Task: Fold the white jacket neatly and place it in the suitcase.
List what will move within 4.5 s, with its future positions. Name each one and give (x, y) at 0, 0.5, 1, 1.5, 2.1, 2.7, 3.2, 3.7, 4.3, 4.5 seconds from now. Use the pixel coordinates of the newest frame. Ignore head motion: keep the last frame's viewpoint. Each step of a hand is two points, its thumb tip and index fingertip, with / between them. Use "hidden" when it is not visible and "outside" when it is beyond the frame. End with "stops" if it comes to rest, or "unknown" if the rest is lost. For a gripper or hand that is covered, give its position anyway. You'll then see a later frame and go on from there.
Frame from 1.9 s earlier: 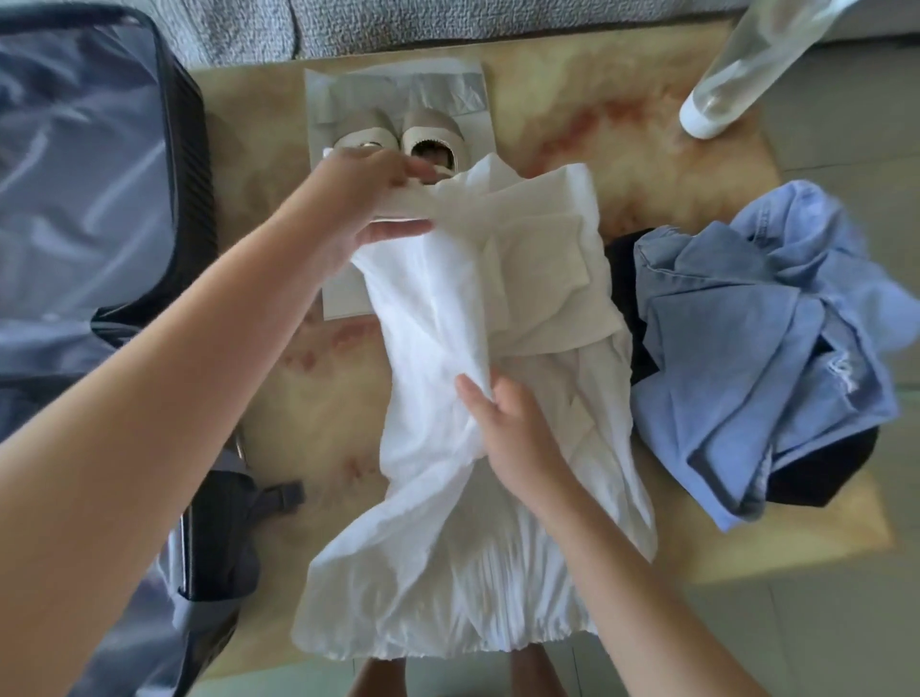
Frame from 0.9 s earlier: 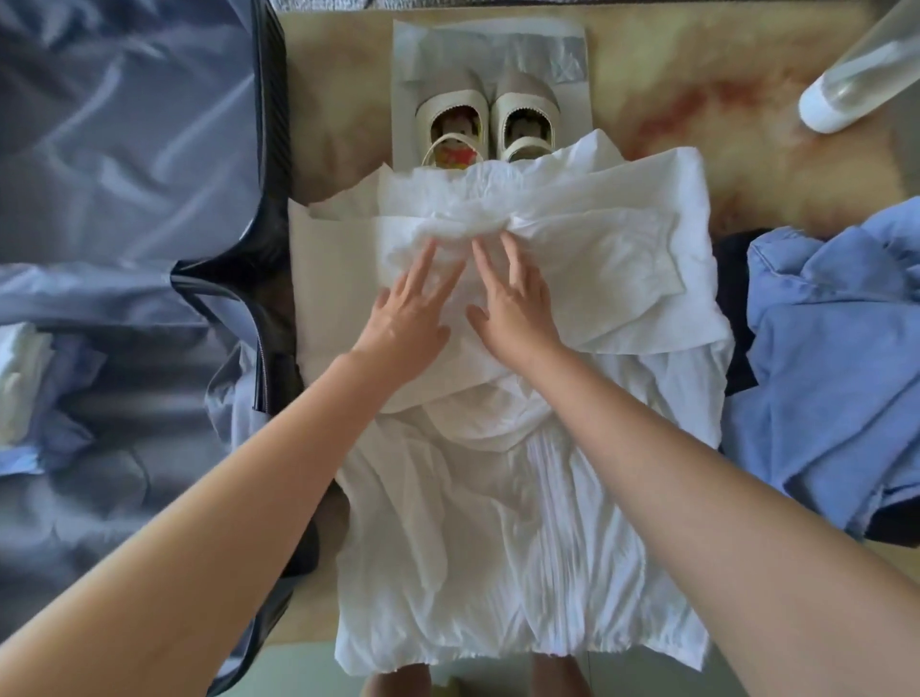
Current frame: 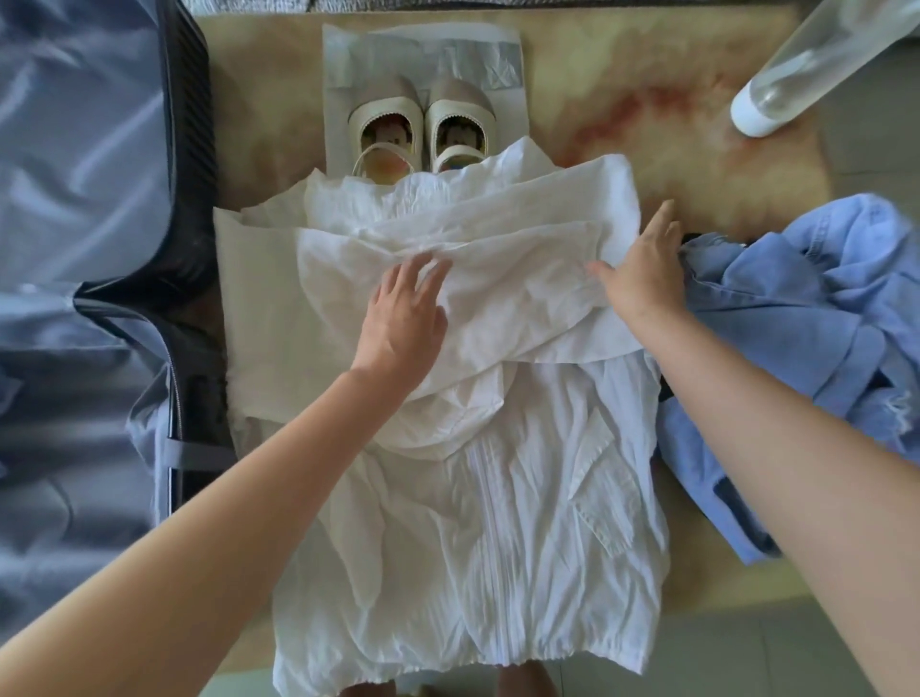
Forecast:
white jacket: (460, 410) (462, 415) (445, 423) (428, 428) (355, 428) (358, 435) (352, 433) (357, 434) (443, 410) (450, 412)
left hand: (433, 304)/(443, 250) (460, 302)/(460, 244) (498, 221)/(495, 246) (473, 237)/(473, 251) (216, 265)/(242, 270) (216, 279)/(233, 280) (241, 285)/(209, 247) (343, 594)/(311, 552) (421, 548)/(432, 526) (427, 559)/(441, 539)
right hand: (592, 260)/(674, 203) (576, 275)/(591, 268) (519, 290)/(516, 279) (456, 349)/(463, 307) (327, 560)/(317, 523) (332, 603)/(333, 547) (307, 671)/(282, 623) (443, 525)/(462, 508) (592, 455)/(607, 486) (583, 456)/(594, 475)

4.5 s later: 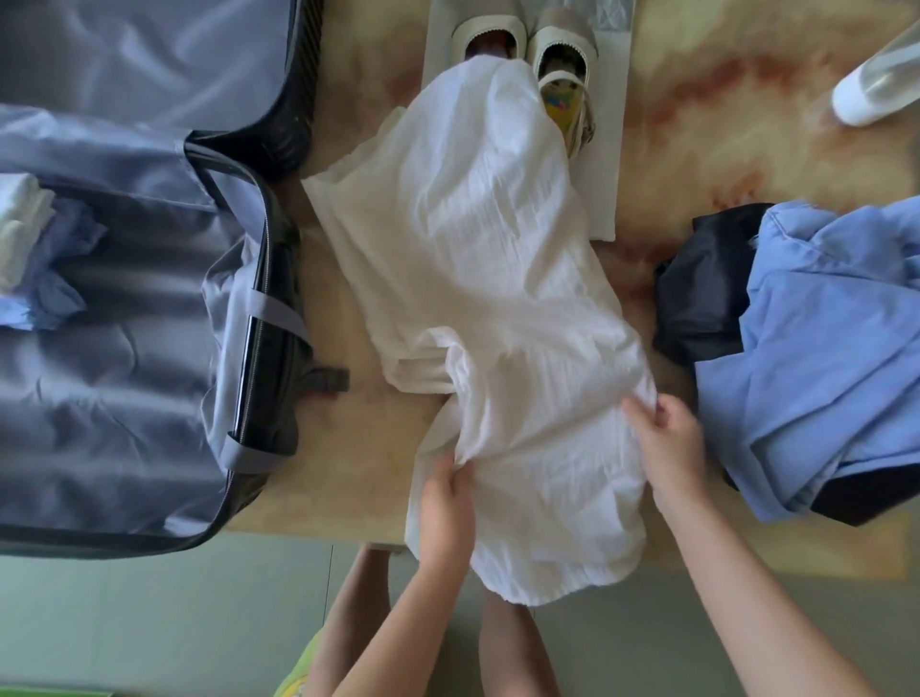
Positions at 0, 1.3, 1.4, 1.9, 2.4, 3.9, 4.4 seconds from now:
white jacket: (503, 333) (475, 336) (473, 337) (458, 344) (465, 331) (461, 330) (468, 326)
left hand: (459, 463)/(474, 449) (401, 493)/(370, 470) (401, 494)/(363, 465) (366, 498)/(333, 471) (500, 513)/(550, 466) (377, 339)/(369, 336) (347, 347)/(345, 332)
right hand: (625, 396)/(631, 417) (555, 515)/(559, 498) (555, 517)/(559, 498) (544, 539)/(566, 515) (576, 588)/(578, 550) (551, 377)/(583, 366) (582, 374)/(593, 382)

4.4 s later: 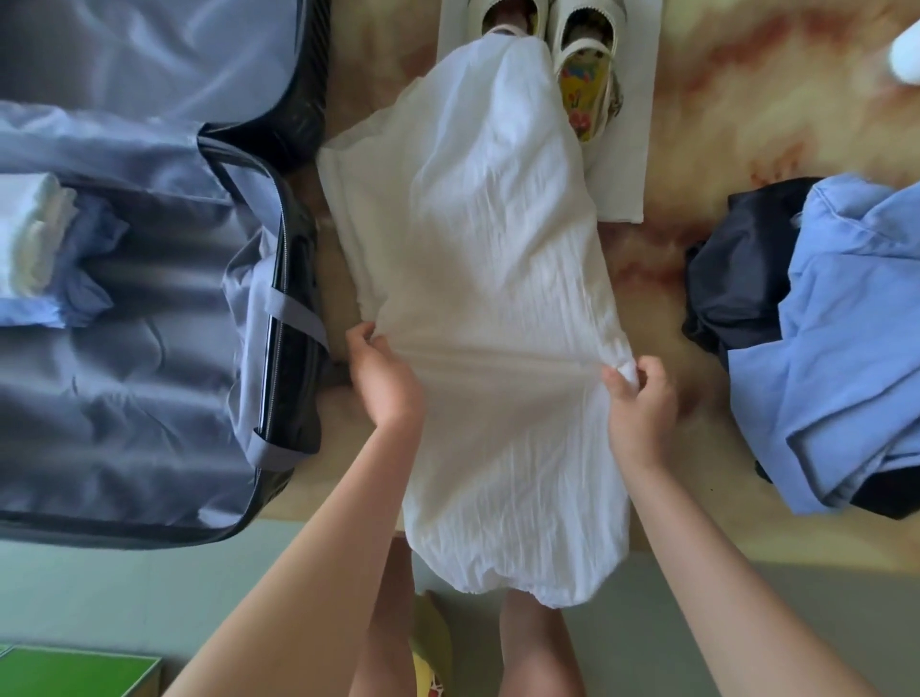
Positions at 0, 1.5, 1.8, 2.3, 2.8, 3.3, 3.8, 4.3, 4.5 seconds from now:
white jacket: (489, 316) (498, 328) (508, 298) (525, 249) (526, 258) (527, 261) (530, 270) (529, 275) (536, 266)
left hand: (367, 340)/(365, 324) (400, 225)/(394, 226) (372, 166)/(378, 159) (405, 59)/(361, 65) (451, 216)/(385, 199) (455, 367)/(382, 319) (455, 482)/(398, 394) (449, 486)/(425, 409) (445, 426)/(398, 343)
right hand: (607, 364)/(619, 373) (548, 219)/(547, 215) (598, 188)/(615, 171) (624, 95)/(643, 109) (594, 216)/(617, 219) (586, 389)/(619, 366) (557, 503)/(610, 429) (590, 520)/(632, 444) (616, 467)/(638, 403)

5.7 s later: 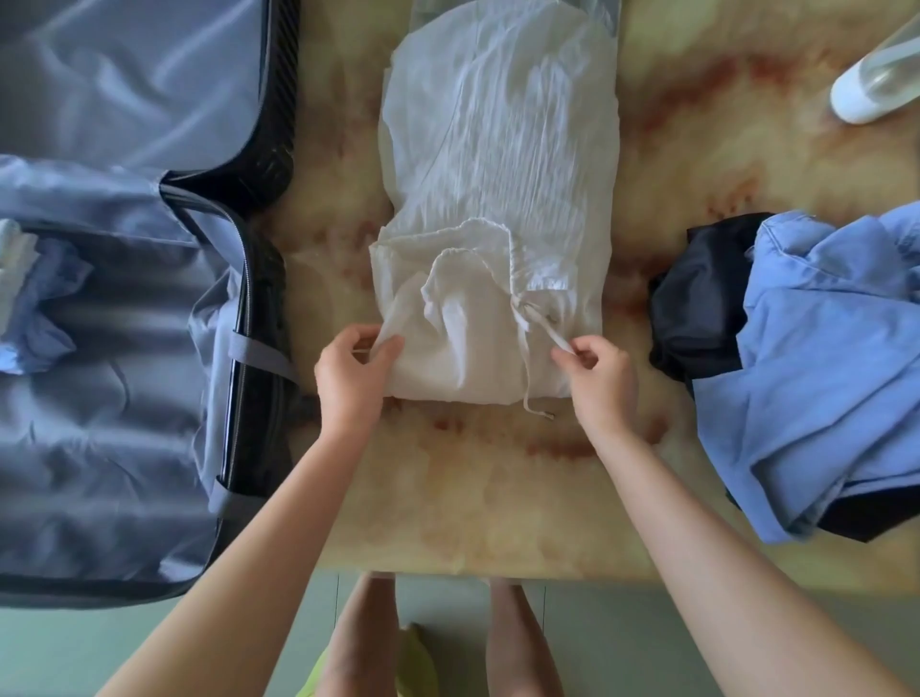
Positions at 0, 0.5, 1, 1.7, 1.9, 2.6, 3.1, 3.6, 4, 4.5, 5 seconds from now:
white jacket: (496, 227) (495, 222) (496, 221) (496, 222) (496, 220) (501, 216) (497, 222) (505, 227) (504, 229) (507, 243) (505, 299)
left hand: (393, 331)/(383, 328) (391, 294)/(359, 266) (357, 252)/(375, 271) (391, 230)/(390, 233) (382, 220)/(386, 232) (397, 251)/(368, 228) (412, 394)/(420, 312) (392, 364)/(390, 316) (367, 363)/(376, 369) (426, 420)/(443, 364) (407, 454)/(412, 446)
right hand: (554, 346)/(559, 348) (557, 329)/(566, 256) (600, 229)/(603, 266) (564, 274)/(570, 250) (578, 249)/(583, 257) (583, 293)/(631, 261) (540, 392)/(542, 333) (587, 382)/(576, 371) (602, 383)/(587, 373) (579, 424)/(581, 373) (598, 479)/(586, 454)

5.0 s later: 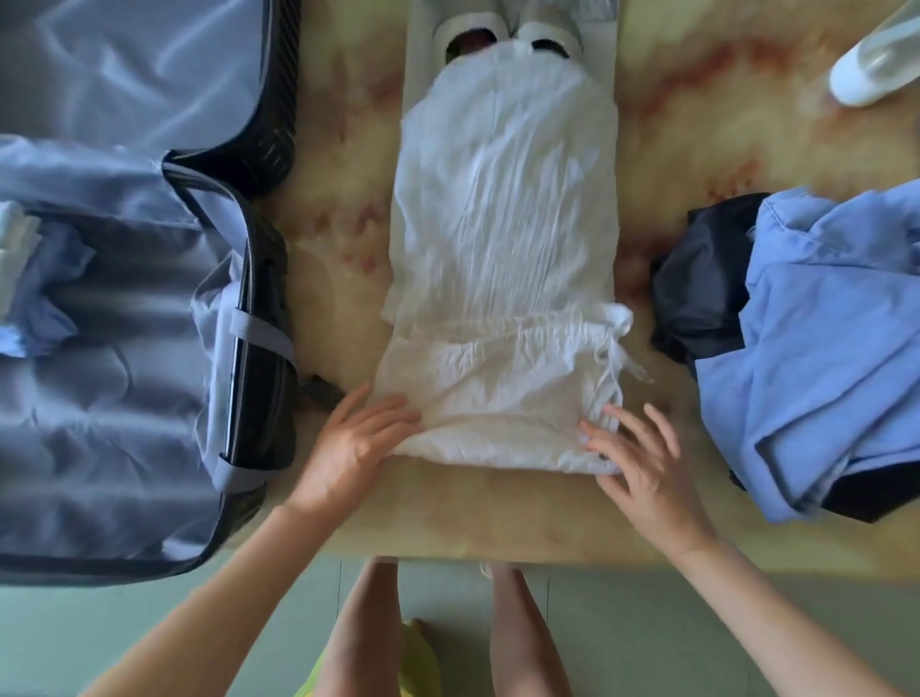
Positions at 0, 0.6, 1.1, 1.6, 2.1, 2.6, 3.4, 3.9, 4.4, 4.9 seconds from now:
white jacket: (506, 280) (496, 354) (507, 296) (504, 286) (505, 286) (502, 287) (498, 289) (498, 342) (502, 345) (498, 354)
left hand: (409, 433)/(414, 428) (402, 485)/(409, 468) (420, 213)/(414, 224) (412, 186)/(385, 181) (411, 173)/(376, 165) (460, 308)/(434, 236) (392, 371)/(422, 304) (351, 417)/(413, 361) (428, 426)/(427, 369) (416, 328)/(349, 287)
right hand: (601, 460)/(588, 434) (612, 500)/(608, 479) (625, 221)/(622, 234) (595, 190)/(611, 194) (590, 195)/(621, 177) (539, 309)/(580, 237) (597, 384)/(588, 313) (603, 439)/(585, 381) (586, 468)/(579, 384) (575, 369)/(627, 325)

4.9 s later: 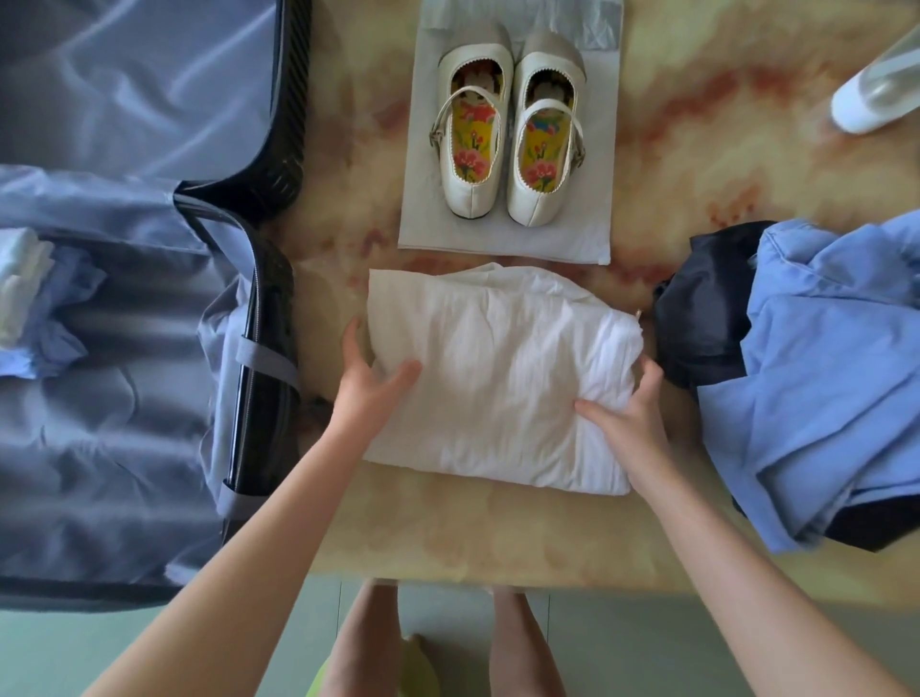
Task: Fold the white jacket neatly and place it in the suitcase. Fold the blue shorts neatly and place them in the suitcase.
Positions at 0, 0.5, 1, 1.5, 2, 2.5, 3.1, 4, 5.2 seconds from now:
white jacket: (500, 379) (495, 396) (491, 411) (420, 390) outside outside outside outside outside
left hand: (419, 353)/(353, 311) (392, 379)/(378, 304) (418, 402)/(413, 334) (335, 374)/(330, 272) outside outside outside outside (74, 292)/(48, 233)
right hand: (576, 395)/(629, 350) (580, 416)/(631, 341) (570, 438)/(583, 369) (552, 422)/(586, 320) (66, 345)/(8, 147) outside outside outside (60, 411)/(135, 245)

